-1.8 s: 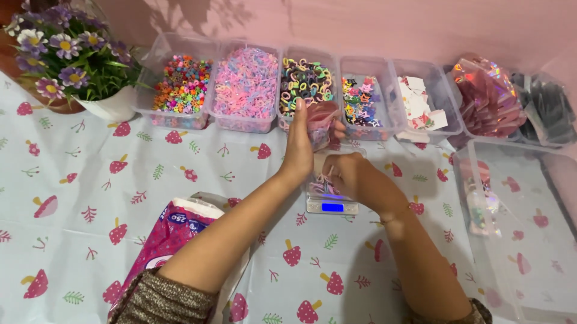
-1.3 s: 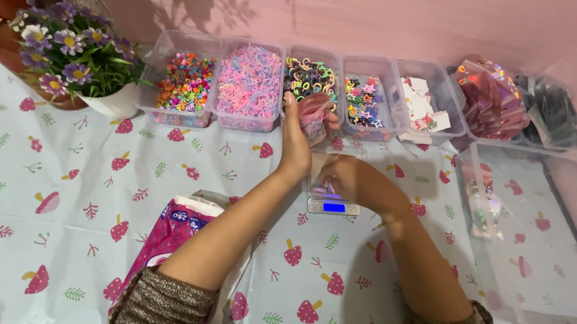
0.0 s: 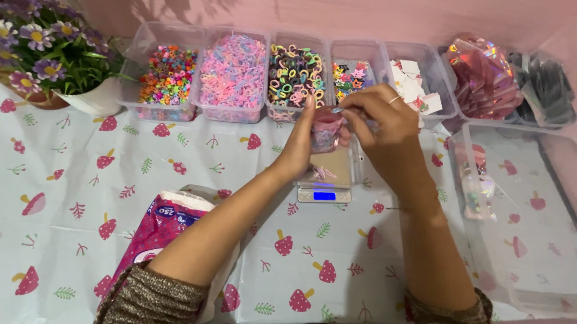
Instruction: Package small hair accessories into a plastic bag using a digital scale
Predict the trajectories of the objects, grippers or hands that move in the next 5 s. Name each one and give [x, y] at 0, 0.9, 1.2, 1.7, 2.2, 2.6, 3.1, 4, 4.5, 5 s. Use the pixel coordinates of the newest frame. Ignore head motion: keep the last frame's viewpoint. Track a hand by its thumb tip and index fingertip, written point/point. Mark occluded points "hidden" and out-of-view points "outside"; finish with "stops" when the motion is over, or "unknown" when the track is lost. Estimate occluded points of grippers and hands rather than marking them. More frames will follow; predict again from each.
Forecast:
small pink holographic zip pouch: [325, 129] [325, 135] [326, 139] [324, 133] [323, 129] [304, 114] [304, 113] [324, 131] [325, 131] [318, 117]
left hand: [307, 97]/[348, 119] [311, 96]/[343, 115] [318, 102]/[346, 119] [314, 98]/[337, 110] [315, 98]/[341, 110] [275, 90]/[324, 100] [285, 92]/[311, 84] [314, 101]/[342, 114] [310, 101]/[346, 120] [295, 91]/[339, 110]
right hand: [342, 110]/[339, 105] [335, 128]/[333, 121] [318, 148]/[320, 130] [338, 131]/[336, 123] [328, 133]/[325, 120] [329, 172]/[324, 157] [323, 176]/[323, 175] [337, 116]/[330, 112] [337, 118]/[328, 116] [352, 110]/[343, 109]

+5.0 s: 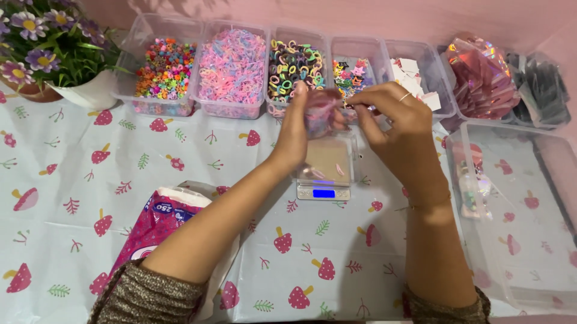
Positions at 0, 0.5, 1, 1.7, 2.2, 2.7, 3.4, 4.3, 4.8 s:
small pink holographic zip pouch: [321, 112] [307, 102] [306, 107] [307, 105] [312, 109] [327, 123] [327, 126] [330, 129] [324, 126]
left hand: [298, 85]/[341, 105] [280, 79]/[330, 89] [282, 79]/[330, 89] [282, 80]/[330, 92] [294, 84]/[317, 85] [312, 90]/[351, 113] [317, 92]/[350, 107] [327, 99]/[354, 117] [313, 91]/[343, 110]
right hand: [356, 106]/[347, 104] [335, 168]/[333, 164] [318, 180]/[318, 172] [325, 179]/[321, 176] [340, 161]/[331, 161] [346, 107]/[340, 110] [324, 132]/[320, 114] [327, 137]/[325, 126] [329, 127]/[328, 117]

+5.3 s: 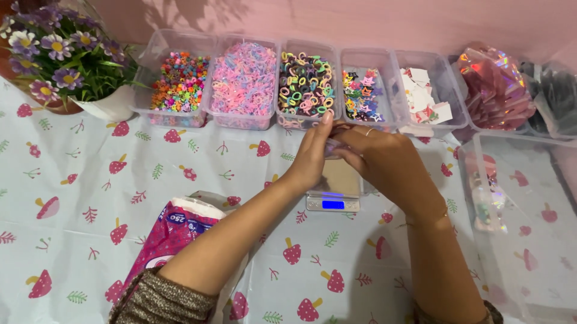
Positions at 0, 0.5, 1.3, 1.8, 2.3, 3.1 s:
small pink holographic zip pouch: [334, 144] [334, 141] [339, 143] [362, 161] [343, 170] [339, 183]
left hand: [330, 111]/[361, 131] [320, 107]/[352, 124] [319, 109]/[360, 128] [363, 137]/[385, 147] [334, 168]/[335, 153] [337, 177]/[336, 170]
right hand: [337, 152]/[335, 141] [339, 146]/[338, 136] [344, 146]/[347, 144] [373, 168]/[372, 162] [348, 171]/[372, 152] [351, 184]/[355, 179]

